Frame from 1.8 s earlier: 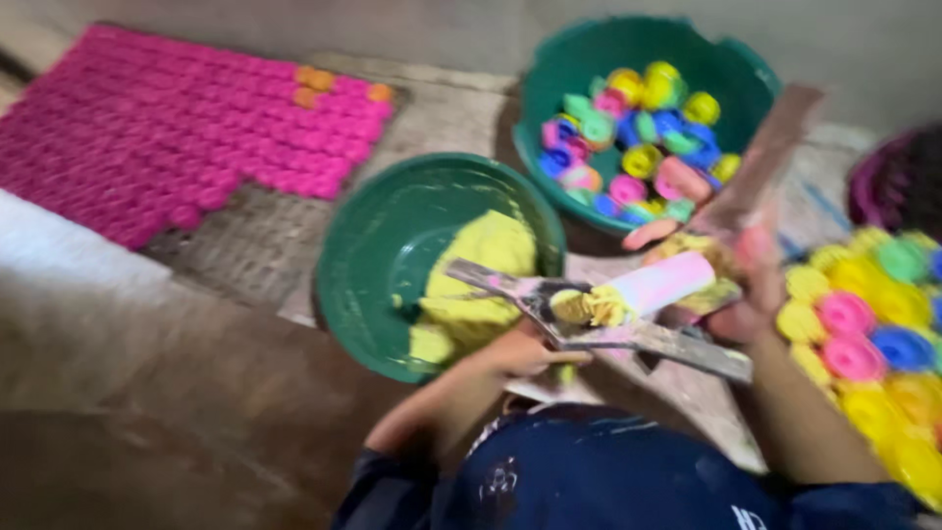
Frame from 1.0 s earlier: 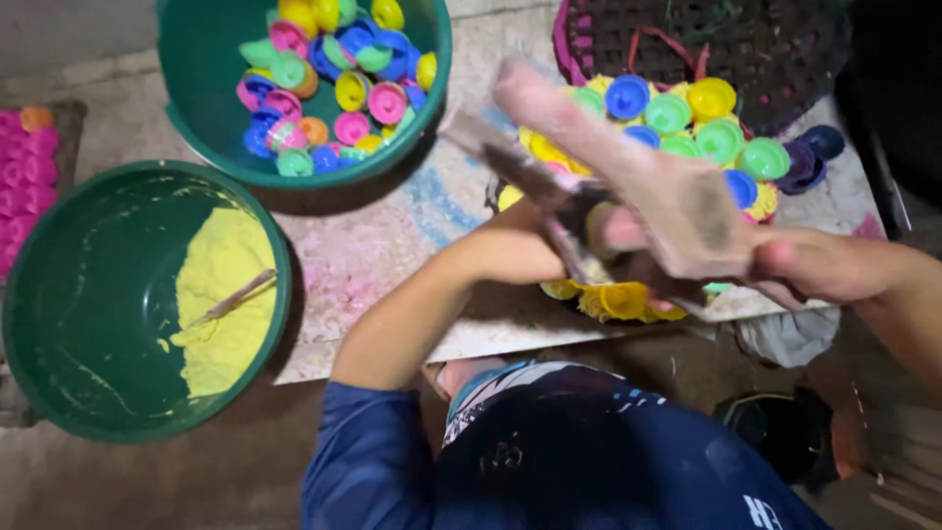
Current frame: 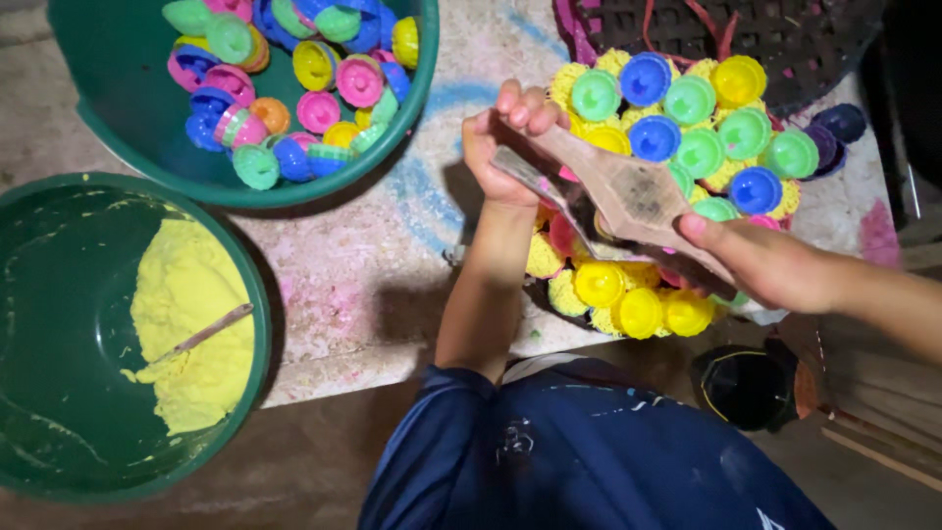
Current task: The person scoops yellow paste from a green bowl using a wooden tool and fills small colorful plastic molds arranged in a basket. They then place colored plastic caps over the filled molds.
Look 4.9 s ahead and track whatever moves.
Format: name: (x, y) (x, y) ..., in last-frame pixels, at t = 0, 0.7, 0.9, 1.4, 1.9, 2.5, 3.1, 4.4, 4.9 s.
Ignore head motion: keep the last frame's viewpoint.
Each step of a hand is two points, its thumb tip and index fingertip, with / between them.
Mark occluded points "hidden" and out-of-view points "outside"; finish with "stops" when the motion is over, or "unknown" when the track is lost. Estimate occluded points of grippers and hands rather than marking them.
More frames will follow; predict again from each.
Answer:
wooden dough press with white plunger: (633, 203) (630, 184) (616, 185) (632, 177) (664, 165) (641, 181) (620, 143) (613, 128) (642, 119)
left hand: (483, 118)/(502, 115) (492, 89)/(515, 96) (475, 80)/(500, 88) (490, 65)/(516, 73) (568, 166)/(573, 151) (488, 72)/(566, 32) (469, 48)/(502, 77) (475, 18)/(506, 47) (537, 93)/(562, 112)
right hand: (682, 220)/(672, 277) (687, 206)/(678, 240) (671, 210)/(656, 248) (682, 197)/(673, 248) (744, 197)/(690, 230) (707, 199)/(665, 251) (673, 151)/(685, 203) (668, 141)/(671, 179) (709, 146)/(705, 180)

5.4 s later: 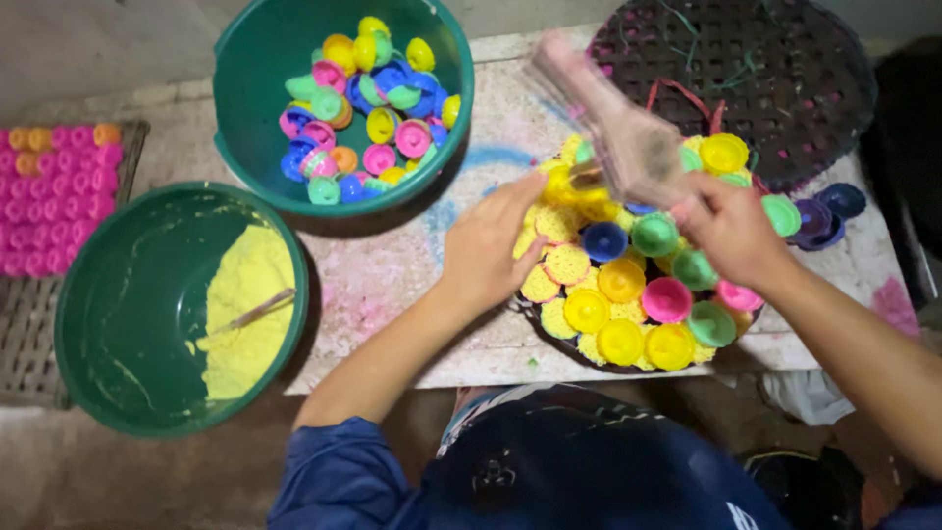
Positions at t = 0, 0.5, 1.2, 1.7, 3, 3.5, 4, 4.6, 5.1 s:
wooden dough press with white plunger: (633, 152) (451, 488) (83, 374) (12, 359) (124, 313) (58, 324) (63, 303) (118, 310) (55, 335)
thin wooden spatula: (253, 315) (253, 315) (254, 294) (255, 277) hidden (224, 289) (258, 291) (259, 274) (250, 268)
left hand: (540, 238)/(533, 189) (449, 489)/(471, 451) (134, 422)/(143, 394) (46, 342)/(9, 340) (179, 323)/(112, 292) (96, 323)/(43, 308) (101, 303)/outside (145, 330)/(121, 308) (74, 340)/(53, 329)
right hand: (676, 206)/(673, 207) (506, 501)/(515, 422) (82, 250)/(28, 248) (210, 282)/(180, 280) (167, 301)/(157, 299) (155, 330)/(83, 311) (162, 322)/(135, 305) (141, 293)/(122, 291) (130, 305)/(120, 299)

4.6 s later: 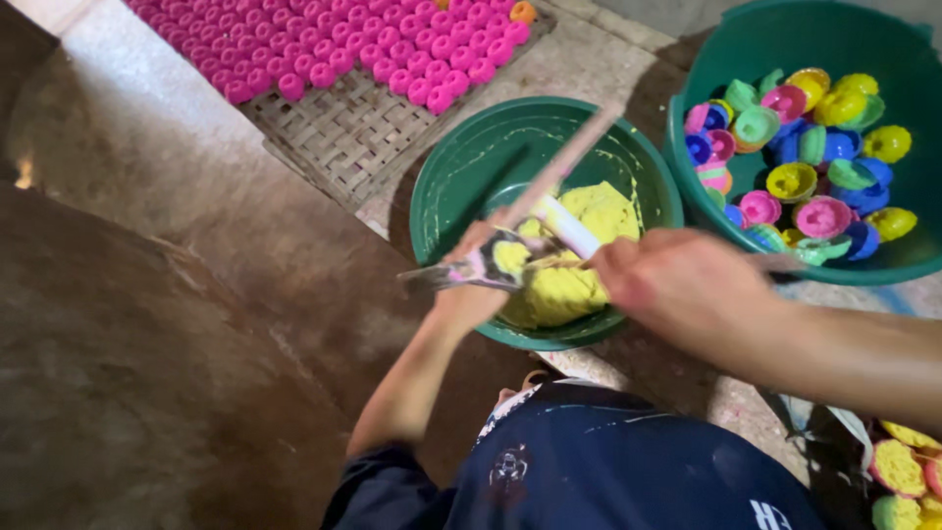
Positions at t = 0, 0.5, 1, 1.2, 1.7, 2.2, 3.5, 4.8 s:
wooden dough press with white plunger: (523, 236) (468, 219) (651, 285) (753, 382) outside outside outside outside
thin wooden spatula: (589, 264) (577, 247) (538, 234) stops
left hand: (529, 268)/(525, 235) (479, 235)/(467, 212) (591, 350)/(614, 297) (689, 410)/(719, 366) outside outside outside outside
right hand: (641, 282)/(618, 263) (597, 272)/(589, 258) (762, 235)/(660, 160) outside outside outside outside outside

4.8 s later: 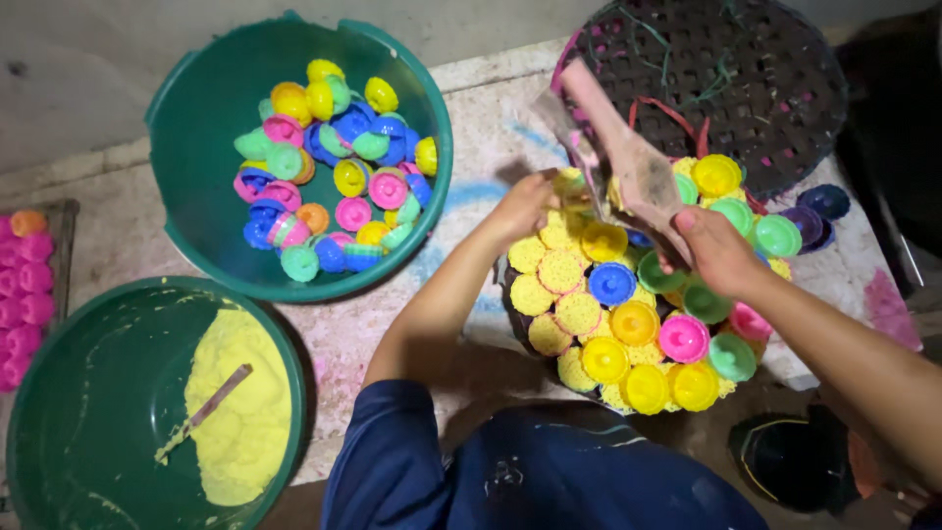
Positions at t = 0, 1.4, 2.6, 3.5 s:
wooden dough press with white plunger: (630, 177) (630, 204) (667, 187) (761, 232)
left hand: (554, 186)/(566, 166) (550, 116)/(553, 137) (575, 95)/(596, 114) (663, 294)/(670, 217)
right hand: (682, 215)/(661, 247) (671, 224)/(675, 248) (719, 214)/(723, 236) (815, 308)/(787, 292)

